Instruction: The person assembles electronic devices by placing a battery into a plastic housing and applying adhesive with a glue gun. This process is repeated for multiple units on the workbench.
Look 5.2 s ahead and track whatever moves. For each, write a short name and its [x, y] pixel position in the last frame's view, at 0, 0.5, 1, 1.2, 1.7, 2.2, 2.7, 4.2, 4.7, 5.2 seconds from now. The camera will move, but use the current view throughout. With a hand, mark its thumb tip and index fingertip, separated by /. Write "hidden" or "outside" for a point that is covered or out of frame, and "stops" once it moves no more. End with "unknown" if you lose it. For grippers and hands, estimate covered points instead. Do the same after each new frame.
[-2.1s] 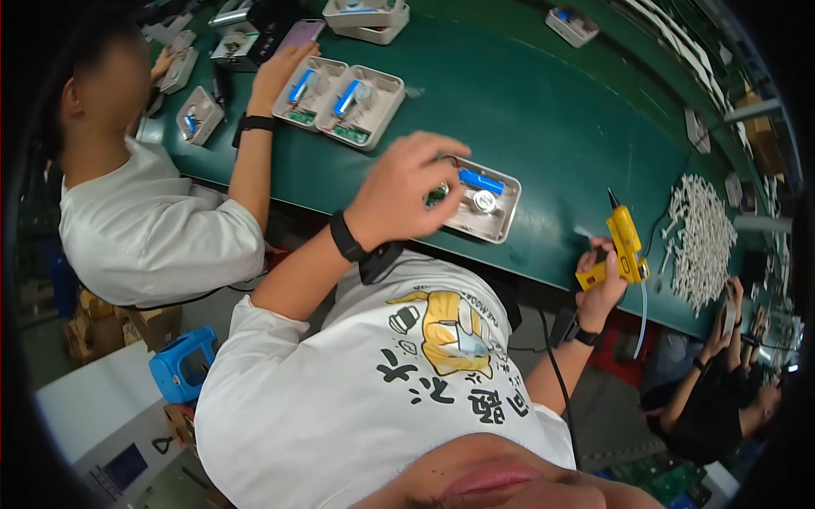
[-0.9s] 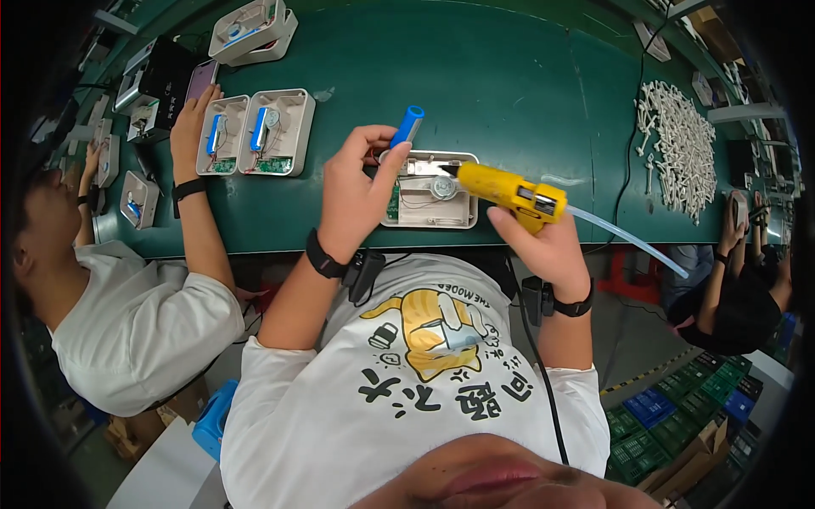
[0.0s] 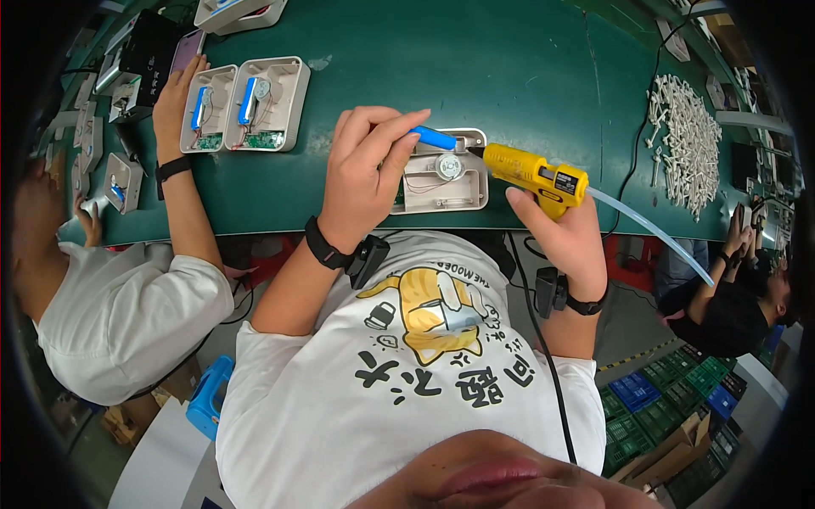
yellow glue gun: [535, 174] [533, 175] [533, 175] [530, 168] [533, 178] [532, 162] [539, 170] [494, 166] [538, 159] [593, 170]
white plastic housing: [437, 172] [437, 172] [437, 172] [437, 172] [437, 172] [437, 168] [435, 168] [433, 170] [426, 169] outside
left hand: [417, 139]/[419, 118] [425, 150]/[426, 132] [426, 149]/[421, 131] [424, 149]/[417, 134] [427, 151]/[417, 139] [420, 144]/[411, 137] [420, 140]/[428, 131] [395, 160]/[430, 129] [380, 151]/[402, 124] [371, 51]/[368, 18]
right hand: [507, 198]/[511, 176] [507, 194]/[512, 176] [508, 190]/[515, 179] [505, 185]/[511, 170] [507, 201]/[515, 182] [507, 181]/[511, 162] [514, 193]/[519, 175] [472, 190]/[481, 175] [504, 191]/[512, 181] [572, 182]/[569, 182]

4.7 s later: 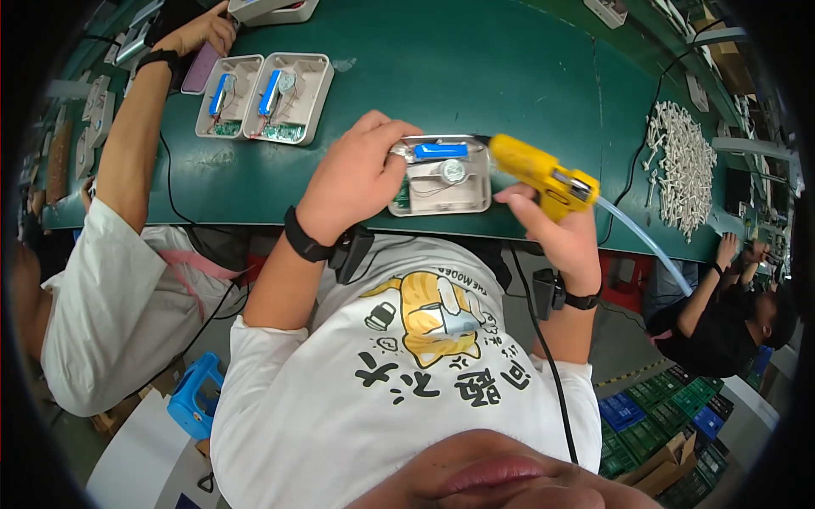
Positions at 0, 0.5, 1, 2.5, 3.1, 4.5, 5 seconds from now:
yellow glue gun: [544, 174] [593, 189] [598, 181] [475, 154] [520, 167] [539, 178] [531, 179]
white plastic housing: [438, 176] [584, 11] stops
white plastic housing: [288, 98] [288, 98] [290, 93] [435, 169] stops
blue cylindrical battery: [269, 93] [269, 93] [269, 93] [429, 107] [434, 114] [448, 147] [444, 146]
left hand: [395, 155]/[418, 132] [396, 58]/[396, 26] [310, 130]/[299, 119] [404, 126]/[396, 127] [407, 133]/[399, 132] [421, 147]/[430, 130] [422, 143]/[429, 133]
right hand: [510, 202]/[518, 193] [572, 198]/[569, 199] [581, 193]/[575, 193] [457, 179]/[460, 160] [495, 192]/[494, 179] [518, 189]/[515, 180] [507, 193]/[512, 178]

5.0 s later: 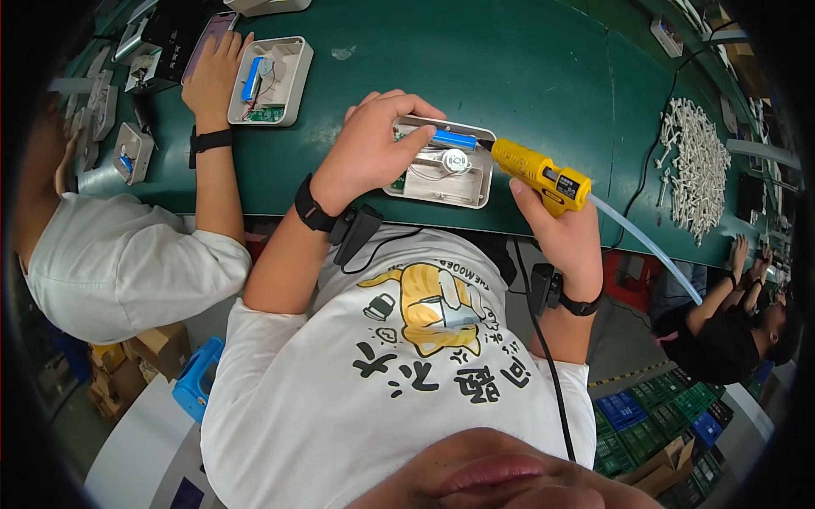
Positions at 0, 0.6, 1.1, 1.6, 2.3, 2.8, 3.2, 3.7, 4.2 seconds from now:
yellow glue gun: [540, 173] [533, 182] [545, 185] [546, 189] [502, 164] [510, 161] [593, 177] stops
white plastic housing: [439, 162] [439, 164] [440, 164] [444, 171] [443, 173] [443, 175] [429, 81] outside outside
white plastic housing: [270, 81] [270, 81] [270, 81] [270, 81] [270, 81] [270, 81] [270, 81] [270, 81] [417, 29]
blue cylindrical battery: [452, 139] [450, 140] [447, 140] [448, 144] [448, 144] [448, 144] [399, 56] hidden hidden
blue cylindrical battery: [251, 79] [251, 79] [251, 79] [251, 79] [251, 79] [251, 79] [251, 79] [251, 79] [395, 20]
left hand: [430, 134]/[437, 123] [427, 137]/[432, 127] [422, 144]/[432, 127] [414, 151]/[437, 129] [409, 155]/[439, 129] [395, 140]/[420, 119] [369, 84]/[377, 65] [303, 85]/[255, 52] [422, 60]/[395, 4]
right hand: [515, 187]/[521, 171] [509, 197]/[514, 185] [519, 200]/[522, 187] [517, 206]/[522, 197] [480, 186]/[489, 172] [491, 185]/[495, 173] [573, 189]/[566, 176] stops

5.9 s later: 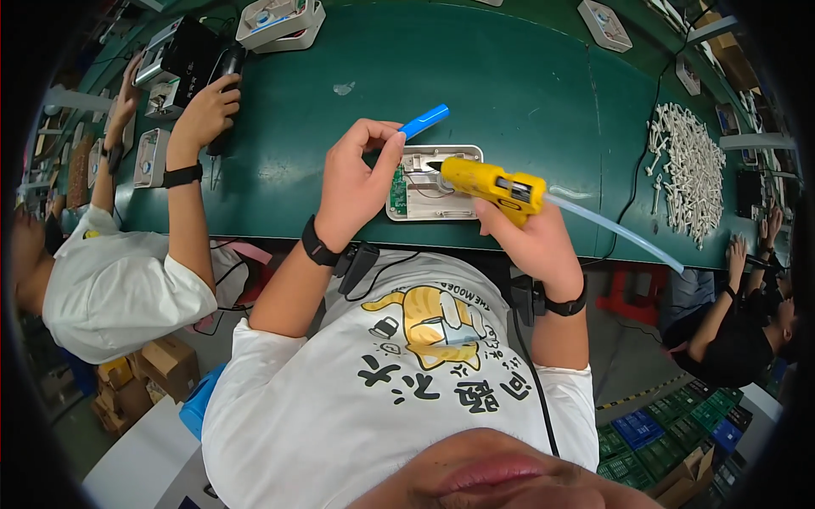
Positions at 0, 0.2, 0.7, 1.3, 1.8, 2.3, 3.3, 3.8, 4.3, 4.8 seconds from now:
yellow glue gun: [492, 183] [467, 169] [501, 180] [526, 188] [527, 186] [526, 188] [524, 176] [527, 181] [526, 191] [496, 189]
blue cylindrical battery: [424, 122] [423, 125] [429, 134] [441, 161] [440, 161] [438, 158] [435, 159] [432, 159] stops
left hand: [405, 143]/[399, 143] [403, 140]/[397, 141] [405, 148]/[399, 149] [418, 168]/[425, 151] [418, 166]/[422, 152] [416, 163]/[420, 151] [413, 153]/[414, 141] [411, 156]/[418, 148] [417, 159]/[423, 151] [405, 174]/[423, 153]
right hand: [485, 209]/[480, 187] [454, 194]/[458, 173] [482, 204]/[484, 191] [506, 202]/[507, 194] [507, 199]/[506, 190] [504, 201]/[508, 192] [501, 197]/[499, 185] [502, 201]/[507, 194] [500, 212]/[507, 199] [474, 219]/[485, 208]

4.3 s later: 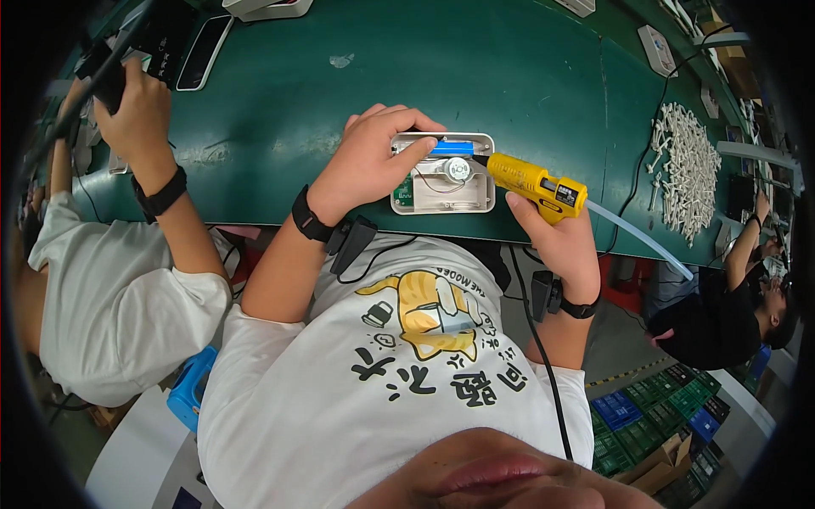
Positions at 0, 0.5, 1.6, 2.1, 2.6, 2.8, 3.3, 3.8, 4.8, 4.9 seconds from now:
yellow glue gun: [536, 183] [510, 181] [578, 185] [588, 192] [587, 191] [587, 194] [598, 197] [599, 200] [497, 147] [493, 149]
white plastic housing: [442, 173] [442, 179] [439, 196] outside stops
white plastic housing: [260, 4] [260, 4] [260, 4] [260, 4] outside outside [462, 167] stops
blue cylindrical battery: [450, 149] [445, 152] [441, 170] outside outside outside hidden hidden hidden hidden
blue cylindrical battery: hidden hidden outside outside outside outside [472, 138] [471, 132] [450, 96] [452, 97]
left hand: [430, 145]/[436, 136] [417, 159]/[436, 138] [383, 153]/[411, 133] outside outside outside [416, 144]/[427, 138] [451, 133]/[447, 124] [444, 113]/[437, 95] [445, 114]/[437, 96]
right hand: [510, 203]/[516, 188] [486, 210]/[496, 199] [552, 202]/[546, 188] [577, 207]/[568, 199] [573, 202]/[565, 185] [572, 204]/[567, 185] [585, 209]/[574, 202] [585, 211]/[576, 202] [480, 173]/[483, 154] [477, 174]/[482, 154]

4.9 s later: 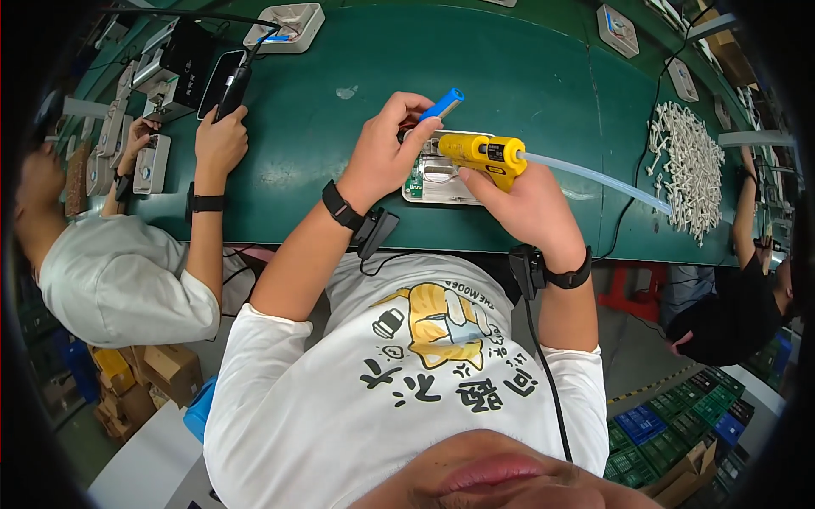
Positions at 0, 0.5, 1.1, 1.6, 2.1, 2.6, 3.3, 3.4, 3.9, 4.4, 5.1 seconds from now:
yellow glue gun: [483, 153] [506, 157] [541, 172] [547, 172] [546, 179] [548, 180] [547, 179] [548, 176] [547, 174] [546, 188] [549, 189]
blue cylindrical battery: [441, 107] [446, 108] [453, 126] [459, 134] [456, 134] [460, 149] [462, 152] [463, 153] [463, 153] [460, 154] [456, 154]
left hand: [436, 123]/[429, 109] [441, 126]/[434, 111] [441, 130]/[438, 117] [449, 133]/[450, 123] [448, 134]/[447, 124] [456, 153]/[448, 141] [454, 148]/[450, 140] [455, 146]/[452, 138] [453, 147]/[453, 142] [451, 145]/[451, 141] [434, 157]/[449, 142]
right hand: [468, 176]/[475, 161] [485, 179]/[484, 169] [514, 188]/[514, 181] [525, 184]/[526, 183] [522, 189]/[525, 185] [527, 195]/[526, 183] [527, 201]/[524, 195] [526, 197]/[524, 195] [522, 189]/[527, 185] [522, 203]/[525, 206] [525, 201]/[526, 207]

